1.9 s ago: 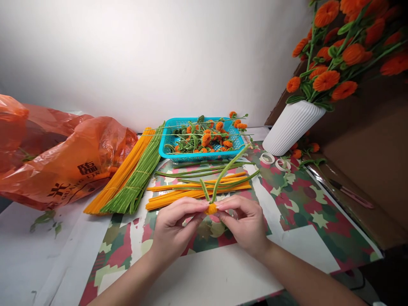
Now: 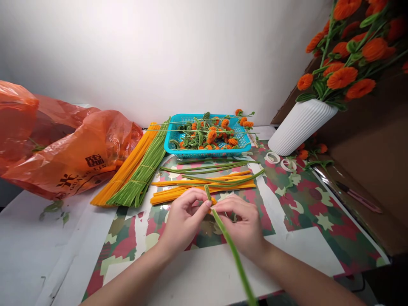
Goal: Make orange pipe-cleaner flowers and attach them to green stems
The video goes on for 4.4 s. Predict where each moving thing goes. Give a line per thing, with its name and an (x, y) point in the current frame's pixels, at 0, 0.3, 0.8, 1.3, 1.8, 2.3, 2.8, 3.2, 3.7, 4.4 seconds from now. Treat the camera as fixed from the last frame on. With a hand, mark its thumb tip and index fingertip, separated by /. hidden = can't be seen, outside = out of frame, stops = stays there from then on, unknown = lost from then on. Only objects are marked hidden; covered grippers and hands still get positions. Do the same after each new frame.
orange pipe-cleaner flower with green stem: (212, 204) (212, 203) (212, 205) (216, 202) (214, 197) (216, 205) (210, 196) (210, 195) (212, 195) (213, 206)
left hand: (211, 202)/(210, 208) (210, 201)/(209, 208) (211, 204)/(211, 208) (218, 209)/(218, 205) (212, 199)/(215, 197) (208, 215)/(217, 218) (210, 198)/(208, 205) (208, 200)/(208, 203) (208, 199)/(207, 198) (211, 203)/(210, 201)
right hand: (215, 210)/(211, 216) (217, 209)/(209, 215) (220, 208)/(211, 213) (223, 207)/(216, 212) (222, 203)/(216, 209) (215, 209)/(213, 211) (219, 203)/(213, 201) (218, 199)/(215, 204) (214, 202)/(221, 211) (224, 198)/(223, 203)

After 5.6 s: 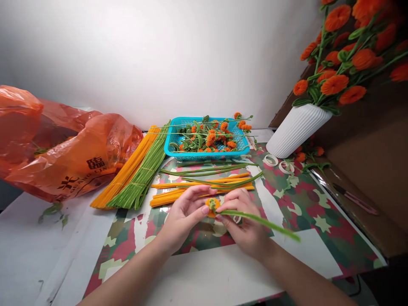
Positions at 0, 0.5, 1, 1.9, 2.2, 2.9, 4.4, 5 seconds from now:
orange pipe-cleaner flower with green stem: (212, 207) (213, 211) (215, 207) (211, 201) (211, 203) (210, 199) (212, 204) (213, 201)
left hand: (210, 207)/(211, 191) (216, 207)/(212, 209) (215, 205)/(211, 206) (209, 203)/(210, 207) (208, 211)/(209, 215) (210, 199)/(206, 208) (213, 204)/(207, 211) (208, 210)/(209, 214)
right hand: (218, 212)/(217, 214) (219, 209)/(215, 214) (218, 212)/(219, 214) (220, 208)/(216, 211) (219, 210)/(216, 215) (217, 207)/(217, 204) (220, 206)/(219, 209) (222, 203)/(222, 215)

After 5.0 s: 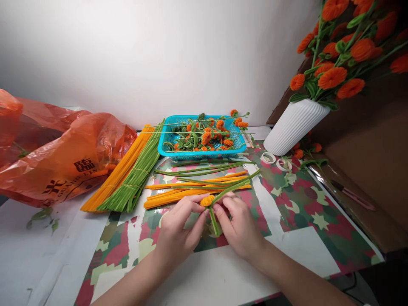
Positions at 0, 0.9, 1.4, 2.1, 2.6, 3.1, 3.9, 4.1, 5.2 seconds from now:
left hand: (203, 212)/(204, 216) (204, 199)/(197, 199) (207, 206)/(209, 199) (208, 208)/(207, 214) (206, 201)/(203, 205) (209, 208)/(204, 211) (202, 201)/(205, 205) (204, 202)/(203, 206) (200, 203)/(199, 206)
right hand: (218, 204)/(217, 216) (211, 209)/(208, 208) (210, 210)/(207, 215) (209, 213)/(208, 225) (211, 209)/(212, 211) (214, 213)/(206, 215) (214, 210)/(206, 210) stops

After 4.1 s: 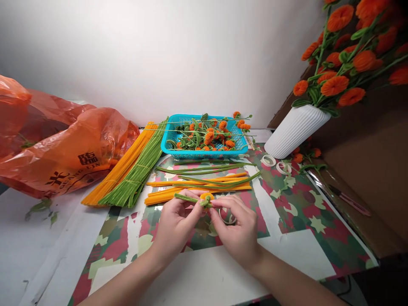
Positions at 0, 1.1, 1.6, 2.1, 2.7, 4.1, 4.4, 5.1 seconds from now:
orange pipe-cleaner flower with green stem: (206, 201) (205, 199) (206, 196) (209, 202) (209, 201) (212, 205) (210, 211) (208, 208)
left hand: (206, 200)/(204, 204) (202, 200)/(201, 204) (201, 205)/(204, 206) (201, 211)/(207, 211) (208, 206)/(204, 203) (214, 208)/(207, 203) (210, 202)/(213, 202) (210, 204)/(208, 208)
right hand: (215, 208)/(211, 208) (216, 206)/(210, 207) (210, 199)/(210, 206) (211, 210)/(214, 215) (211, 205)/(219, 218) (221, 197)/(217, 197) (213, 204)/(215, 207) (211, 214)/(209, 218)

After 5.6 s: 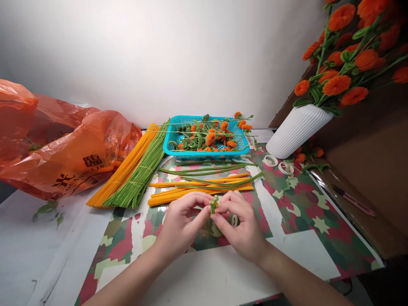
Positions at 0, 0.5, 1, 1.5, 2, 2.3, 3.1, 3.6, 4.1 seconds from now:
orange pipe-cleaner flower with green stem: (214, 207) (213, 204) (211, 202) (211, 202) (209, 198) (210, 201) (208, 213) (210, 198) (216, 206)
left hand: (211, 207)/(214, 210) (210, 206)/(214, 202) (207, 202)/(209, 208) (204, 208)/(207, 214) (205, 197)/(203, 207) (194, 190)/(206, 204) (213, 211)/(200, 224) (209, 196)/(204, 207) (211, 210)/(213, 218)
right hand: (214, 213)/(217, 222) (220, 209)/(216, 213) (219, 208)/(214, 213) (212, 209)/(216, 216) (214, 210)/(213, 209) (224, 207)/(212, 207) (213, 217)/(209, 223) (218, 202)/(213, 206) (213, 206)/(214, 213)

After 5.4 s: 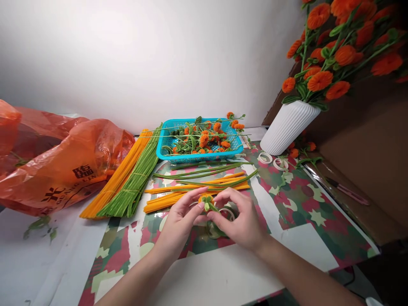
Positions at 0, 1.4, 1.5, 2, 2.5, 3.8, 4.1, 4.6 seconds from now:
orange pipe-cleaner flower with green stem: (207, 202) (208, 211) (207, 211) (203, 213) (202, 224) (206, 216) (207, 243) (207, 235)
left hand: (205, 201)/(207, 189) (206, 213)/(211, 210) (206, 213)/(211, 210) (204, 216)/(208, 212) (205, 227)/(211, 228) (207, 217)/(207, 214) (208, 239)/(207, 237) (211, 236)/(211, 231)
right hand: (210, 210)/(214, 206) (214, 208)/(207, 214) (214, 208)/(207, 214) (214, 215)/(209, 219) (212, 217)/(206, 222) (222, 210)/(207, 202) (212, 229)/(200, 217) (213, 224)/(217, 228)

